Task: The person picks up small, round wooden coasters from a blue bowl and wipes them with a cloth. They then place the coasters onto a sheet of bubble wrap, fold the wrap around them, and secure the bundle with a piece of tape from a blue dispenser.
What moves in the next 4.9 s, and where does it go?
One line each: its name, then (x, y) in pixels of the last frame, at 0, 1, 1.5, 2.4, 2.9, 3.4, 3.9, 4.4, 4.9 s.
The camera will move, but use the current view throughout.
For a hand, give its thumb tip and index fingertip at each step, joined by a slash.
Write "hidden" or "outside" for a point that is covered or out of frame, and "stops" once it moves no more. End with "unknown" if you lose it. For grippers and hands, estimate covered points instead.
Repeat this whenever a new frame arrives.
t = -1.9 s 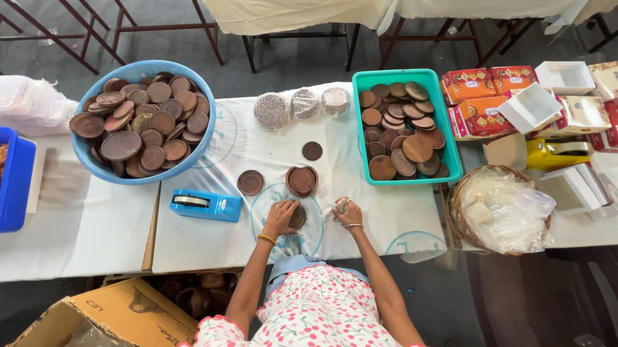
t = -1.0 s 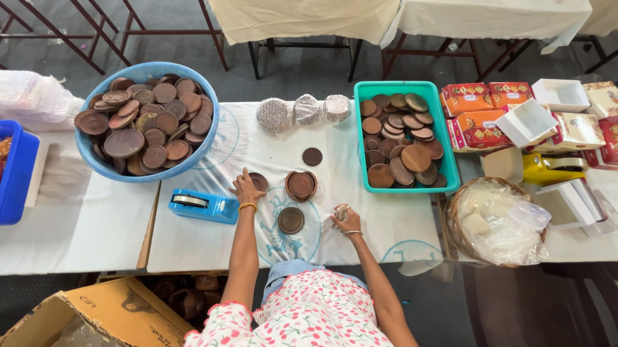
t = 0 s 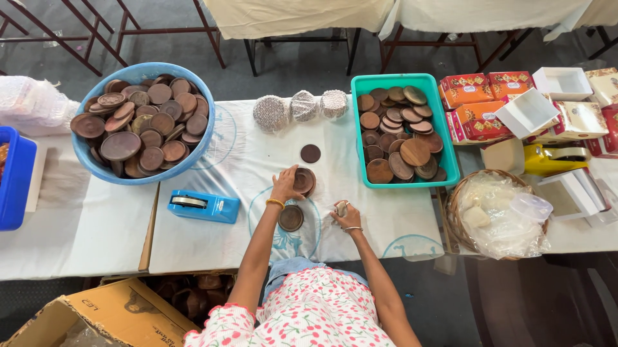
reddish-brown wooden coaster: (302, 180) (265, 189) stops
reddish-brown wooden coaster: hidden (305, 181) hidden hidden hidden hidden hidden (323, 191) (316, 189)
small beige cloth: (340, 208) (341, 210) (320, 167) (316, 172) (308, 174) (316, 179) (302, 176) (331, 170) (322, 175)
left hand: (303, 200)/(296, 163) (304, 199)/(302, 165) (314, 184)/(331, 180) (306, 181)/(329, 183) (291, 177)/(320, 171) (303, 183)/(323, 176) (294, 179)/(318, 173) (311, 181)/(324, 179) (313, 181)/(322, 174)
right hand: (330, 212)/(336, 205) (330, 212)/(337, 205) (315, 184)/(311, 167) (309, 194)/(306, 176) (304, 193)/(300, 179) (320, 179)/(315, 169) (311, 186)/(309, 171) (325, 162)/(328, 165) (323, 181)/(324, 168)

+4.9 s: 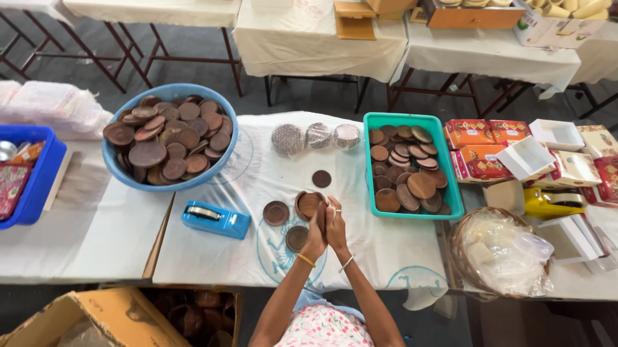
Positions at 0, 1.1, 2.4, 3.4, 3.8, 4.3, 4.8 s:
reddish-brown wooden coaster: (322, 217) hidden (315, 209) (313, 206) (315, 211) (316, 207) (315, 214)
small beige cloth: (330, 203) (310, 195) (330, 209) (313, 221) (313, 231) (314, 223) (327, 207)
left hand: (320, 209)/(328, 202) (307, 196)/(325, 194) (307, 192)/(332, 188) (300, 195)/(316, 187) (304, 199)/(323, 190) (302, 199)/(324, 196) (309, 199)/(324, 197)
right hand: (331, 209)/(332, 197) (310, 213)/(319, 195) (329, 208)/(336, 194) (313, 224)/(316, 215) (307, 230)/(308, 218) (305, 222)/(304, 211) (325, 211)/(323, 199)

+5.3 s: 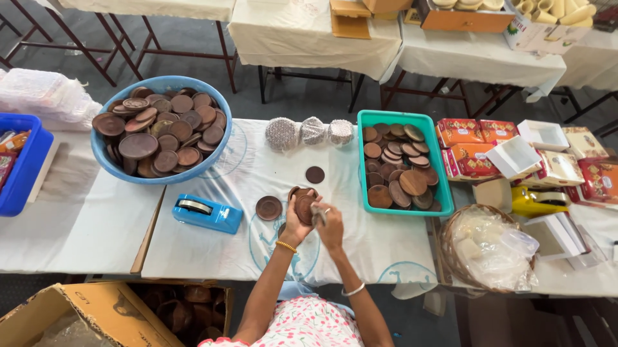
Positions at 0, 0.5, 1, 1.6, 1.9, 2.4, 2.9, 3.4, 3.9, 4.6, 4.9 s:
reddish-brown wooden coaster: (305, 208) (306, 202) (290, 209) (310, 196) stops
dark grey-brown wooden coaster: (282, 230) (282, 230) (282, 230) (282, 230) (282, 230) (303, 235) (307, 229) (314, 219) (318, 210) (329, 226) (318, 220)
small beige cloth: (318, 214) (307, 220) (358, 233) (359, 233) (359, 233) (344, 228) (311, 218) (324, 203) (320, 202) (332, 216) (318, 207)
left hand: (295, 194)/(315, 190) (295, 199)/(312, 197) (285, 198)/(284, 201) (305, 205)/(301, 187) (301, 213)/(293, 200) (309, 243)/(294, 218) (306, 209)/(331, 206) (299, 197)/(323, 195) (287, 192)/(311, 181) (319, 204)/(311, 198) (303, 201)/(329, 202)
right hand: (320, 212)/(317, 201) (308, 220)/(303, 207) (356, 229)/(358, 222) (356, 229)/(360, 223) (357, 229)/(360, 222) (343, 224)/(347, 217) (305, 222)/(304, 210) (319, 210)/(323, 194) (322, 206)/(325, 190) (338, 206)/(328, 203) (322, 208)/(320, 198)

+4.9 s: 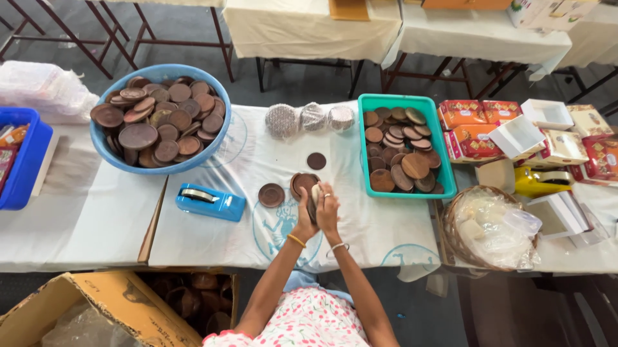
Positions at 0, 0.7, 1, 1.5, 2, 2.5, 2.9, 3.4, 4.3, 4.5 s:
dark grey-brown wooden coaster: (313, 206) (308, 186) (308, 188) (313, 199) (349, 199) (334, 204) (289, 185) (308, 187) (308, 185) (296, 194)
small beige cloth: (317, 194) (298, 193) (317, 190) (326, 195) (367, 201) (349, 198) (369, 214) (363, 225) (360, 223) (356, 225)
left hand: (301, 188)/(327, 188) (285, 178)/(314, 174) (293, 177)/(312, 172) (312, 178)/(308, 190) (288, 208)/(274, 184) (329, 199)/(326, 191) (282, 185)/(281, 185) (302, 190)/(293, 183) (309, 201)/(307, 176) (309, 202)/(306, 176)
right hand: (320, 195)/(318, 184) (301, 205)/(297, 188) (318, 190)/(321, 175) (320, 191)/(324, 182) (355, 195)/(365, 191) (339, 196)/(345, 184) (367, 207)/(373, 199) (359, 217)/(363, 214) (355, 218)/(359, 215) (354, 218)/(359, 214)

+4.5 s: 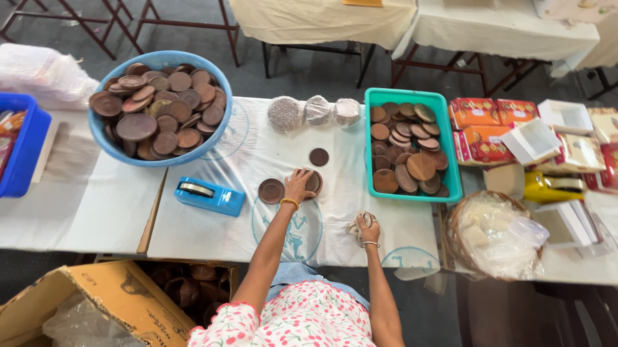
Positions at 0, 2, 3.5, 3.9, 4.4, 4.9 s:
clear bubble wrap sheet: hidden (94, 338) (254, 102) (288, 163) (309, 169) (298, 159)
left hand: (313, 197)/(311, 170) (132, 320)/(130, 301) (100, 322)/(65, 321) (266, 176)/(276, 176) (274, 175)/(280, 172) (252, 176)/(257, 174)
right hand: (358, 215)/(363, 211) (206, 254)/(189, 217) (275, 129)/(287, 112) (302, 179)/(332, 146) (353, 168)/(348, 171) (355, 174)/(355, 170)

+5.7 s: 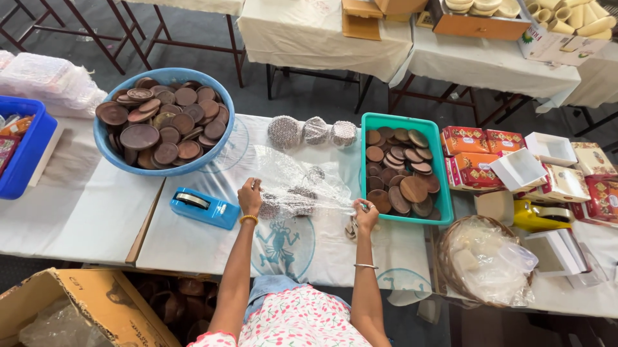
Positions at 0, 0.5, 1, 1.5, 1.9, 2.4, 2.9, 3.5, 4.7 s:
dark grey-brown wooden coaster: (301, 200) (301, 200) (301, 200) (303, 199) (295, 192) (290, 196) (320, 222) (387, 209) (345, 217)
round wooden holder with stacked coasters: (300, 201) (300, 201) (300, 201) (302, 202) (294, 196) (291, 199) (320, 225) (386, 209) (344, 218)
clear bubble wrap sheet: (304, 186) (297, 194) (277, 180) (278, 186) (281, 186) (286, 184) (301, 192) (323, 204) (318, 206)
left hand: (259, 179)/(260, 181) (256, 177)/(255, 175) (237, 181)/(235, 176) (259, 196)/(241, 187) (258, 200)/(242, 190) (253, 200)/(242, 193) (273, 204)/(274, 197) (296, 203)/(295, 187) (310, 243)/(306, 219)
right hand: (356, 200)/(359, 198) (340, 209)/(344, 209) (321, 205)/(323, 209) (298, 203)/(324, 212) (287, 200)/(318, 207) (283, 202)/(311, 205) (312, 229)/(320, 224) (366, 204)/(378, 196) (333, 215)/(347, 217)

